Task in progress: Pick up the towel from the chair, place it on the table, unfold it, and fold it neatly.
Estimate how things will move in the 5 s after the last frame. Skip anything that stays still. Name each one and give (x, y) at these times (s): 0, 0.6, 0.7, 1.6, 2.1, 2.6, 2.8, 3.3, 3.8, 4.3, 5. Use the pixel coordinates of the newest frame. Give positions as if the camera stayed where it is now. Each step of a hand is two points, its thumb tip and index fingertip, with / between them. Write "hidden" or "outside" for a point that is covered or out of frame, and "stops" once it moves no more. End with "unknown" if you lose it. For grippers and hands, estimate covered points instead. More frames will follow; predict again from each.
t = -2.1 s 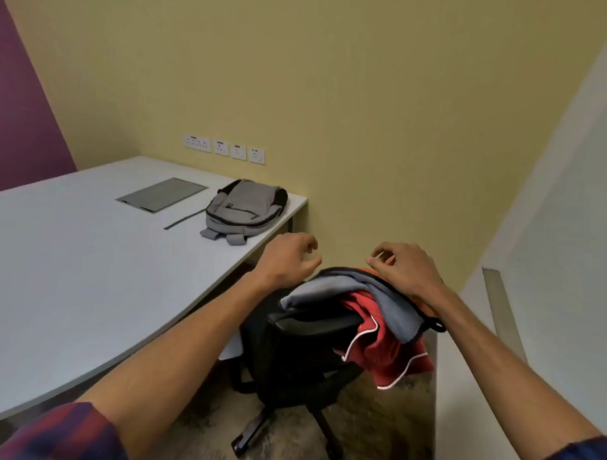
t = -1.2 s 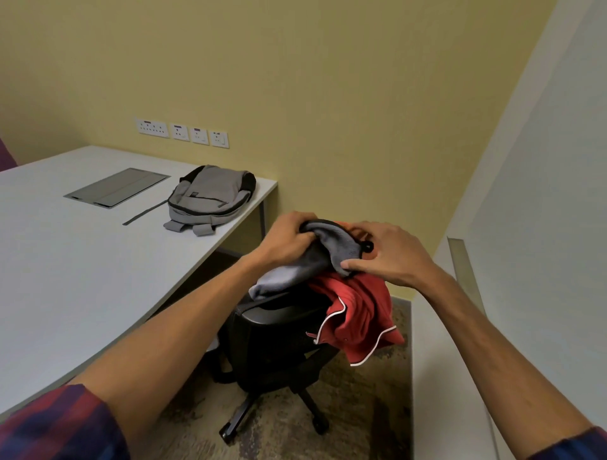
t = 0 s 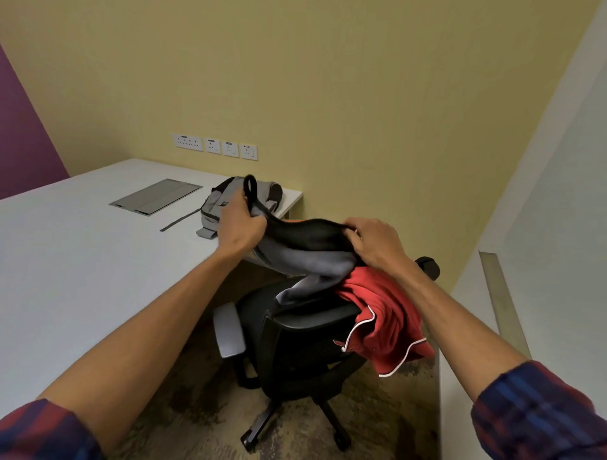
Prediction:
orange and grey towel: (303, 251) (312, 265) (309, 261) (238, 270) (215, 281) (160, 272) (160, 252) (140, 185) (67, 151) (42, 248) (52, 268)
red T-shirt with white trim: (384, 318) (384, 318) (384, 318) (351, 319) (220, 275) (165, 270) (164, 251) (153, 188) (65, 172) (35, 227) (72, 242)
left hand: (264, 220)/(261, 198) (325, 218)/(325, 222) (314, 211)/(315, 216) (239, 207)/(248, 211) (215, 207)/(225, 211) (179, 203)/(183, 200) (157, 196)/(163, 186) (162, 214)/(161, 201) (36, 168)/(49, 162) (60, 231)/(68, 218) (65, 273)/(58, 247)
right hand: (346, 227)/(340, 223) (334, 213)/(329, 208) (349, 227)/(346, 219) (380, 286)/(387, 288) (219, 216)/(230, 190) (189, 230)/(199, 193) (197, 209)/(189, 182) (144, 147)/(142, 135) (95, 147)/(102, 132) (60, 222)/(57, 207) (83, 251)/(92, 236)

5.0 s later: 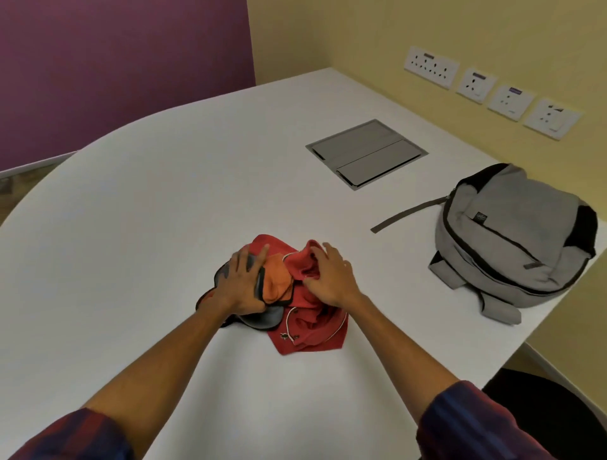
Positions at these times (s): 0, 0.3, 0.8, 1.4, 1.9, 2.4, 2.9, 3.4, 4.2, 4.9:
orange and grey towel: (256, 289) (255, 289) (227, 299) (271, 288) (298, 291) (274, 292) (260, 277) (256, 234) (268, 271) (271, 322)
red T-shirt with white trim: (305, 304) (308, 293) (344, 271) (407, 248) stops
left hand: (270, 307)/(266, 251) (267, 282)/(265, 266) (239, 280)/(227, 291) (286, 258)/(275, 271) (298, 253)/(299, 251) (273, 258)/(280, 248) (241, 251)/(239, 252) (177, 201)/(171, 198) (179, 341)/(190, 334) (188, 359)/(188, 363)
right hand: (299, 283)/(310, 248) (288, 329)/(286, 267) (353, 283)/(353, 258) (369, 267)/(371, 253) (292, 257)/(294, 238) (291, 237)/(290, 229) (311, 219)/(305, 217) (338, 180)/(334, 183) (351, 302)/(342, 299) (343, 322)/(339, 319)

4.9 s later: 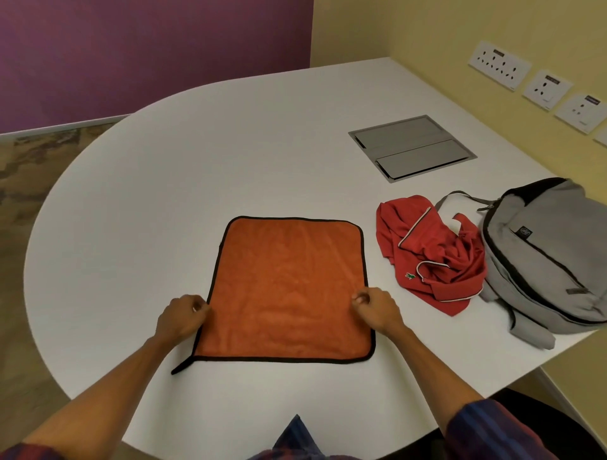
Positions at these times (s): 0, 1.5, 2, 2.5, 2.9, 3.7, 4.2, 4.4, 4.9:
orange and grey towel: (287, 289) (289, 241) (287, 305) stops
left hand: (208, 307)/(207, 310) (204, 247)/(203, 251) (220, 297)/(209, 308) (209, 289)/(210, 296) (207, 286)/(210, 291) (262, 328)/(243, 299) (266, 333)/(262, 300) (292, 333)/(302, 304) (350, 297)/(336, 300)
right hand: (356, 303)/(352, 300) (373, 247)/(381, 254) (358, 292)/(365, 298) (364, 273)/(362, 285) (362, 272)/(360, 278) (362, 315)/(371, 315) (369, 320)/(380, 322) (360, 322)/(376, 330) (366, 317)/(373, 314)

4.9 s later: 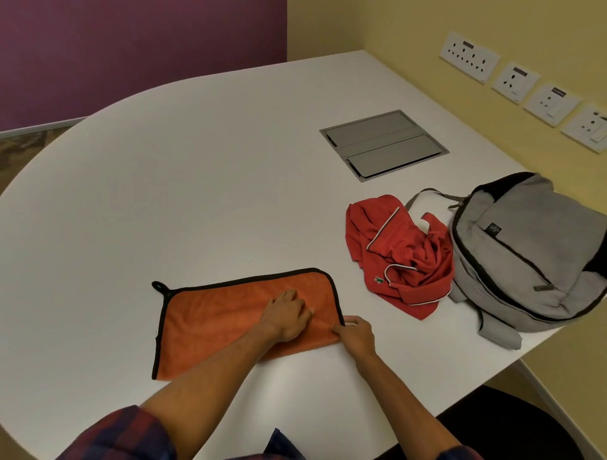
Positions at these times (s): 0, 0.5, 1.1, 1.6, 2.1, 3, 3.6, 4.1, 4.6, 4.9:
orange and grey towel: (249, 321) (228, 321) (197, 321) (195, 326) (197, 328) (166, 339) (170, 330) (137, 263) (121, 231) (122, 231)
left hand: (313, 307)/(302, 309) (322, 286)/(298, 278) (180, 288)/(176, 301) (160, 316)/(153, 307) (163, 342)/(150, 307) (146, 326)/(126, 309) (199, 325)/(179, 301) (162, 261)/(147, 239) (143, 228)/(131, 210) (140, 226)/(131, 214)
right hand: (332, 327)/(339, 323) (289, 312)/(290, 307) (160, 352)/(162, 341) (153, 368)/(166, 347) (221, 347)/(245, 334) (146, 404)/(151, 374) (207, 330)/(205, 324) (188, 307)/(188, 301) (165, 269)/(165, 260) (161, 263)/(162, 253)

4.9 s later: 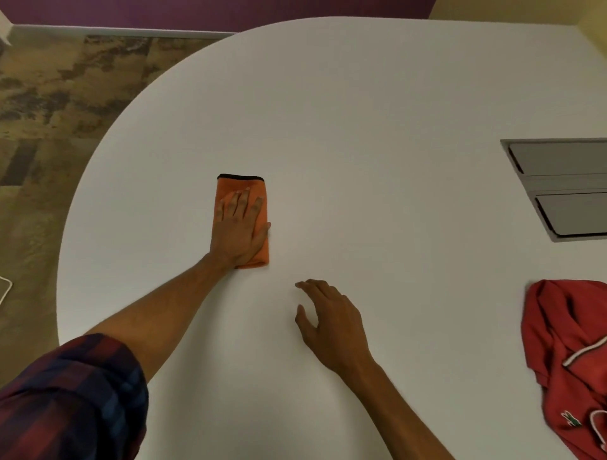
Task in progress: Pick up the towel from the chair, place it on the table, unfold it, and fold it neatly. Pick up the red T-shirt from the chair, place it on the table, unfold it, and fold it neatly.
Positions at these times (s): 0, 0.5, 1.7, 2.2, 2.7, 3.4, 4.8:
orange and grey towel: (241, 221) (258, 251) stops
red T-shirt with white trim: (571, 360) (571, 360) (557, 352) (528, 390) (560, 395) outside (570, 352)
left hand: (264, 224)/(254, 200) (360, 367)/(356, 350) outside outside outside outside outside
right hand: (299, 306)/(298, 286) (423, 410)/(419, 387) outside outside outside unknown

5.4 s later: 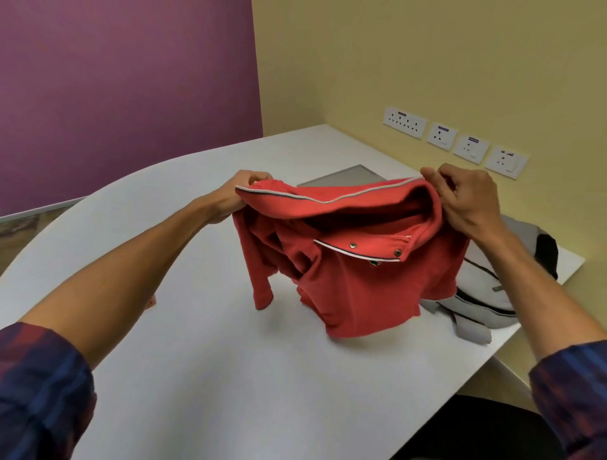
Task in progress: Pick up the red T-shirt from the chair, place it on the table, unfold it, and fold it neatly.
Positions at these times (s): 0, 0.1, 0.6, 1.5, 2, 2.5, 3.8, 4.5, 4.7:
red T-shirt with white trim: (351, 256) (351, 259) (325, 244) (413, 222) (394, 205) (298, 305) (270, 316) (279, 322) (278, 323)
left hand: (269, 192)/(276, 201) (262, 213)/(271, 215) (236, 173)/(245, 170) (323, 133)/(330, 141) (297, 137)/(309, 130) (202, 259)/(206, 255) (201, 364)/(190, 359) (239, 443)/(246, 435) (245, 435)/(247, 444)
right hand: (428, 168)/(442, 191) (418, 194)/(440, 202) (403, 251)/(414, 244) (548, 189)/(540, 179) (441, 227)/(425, 219) (237, 384)/(243, 392) (257, 423)/(280, 417) outside outside

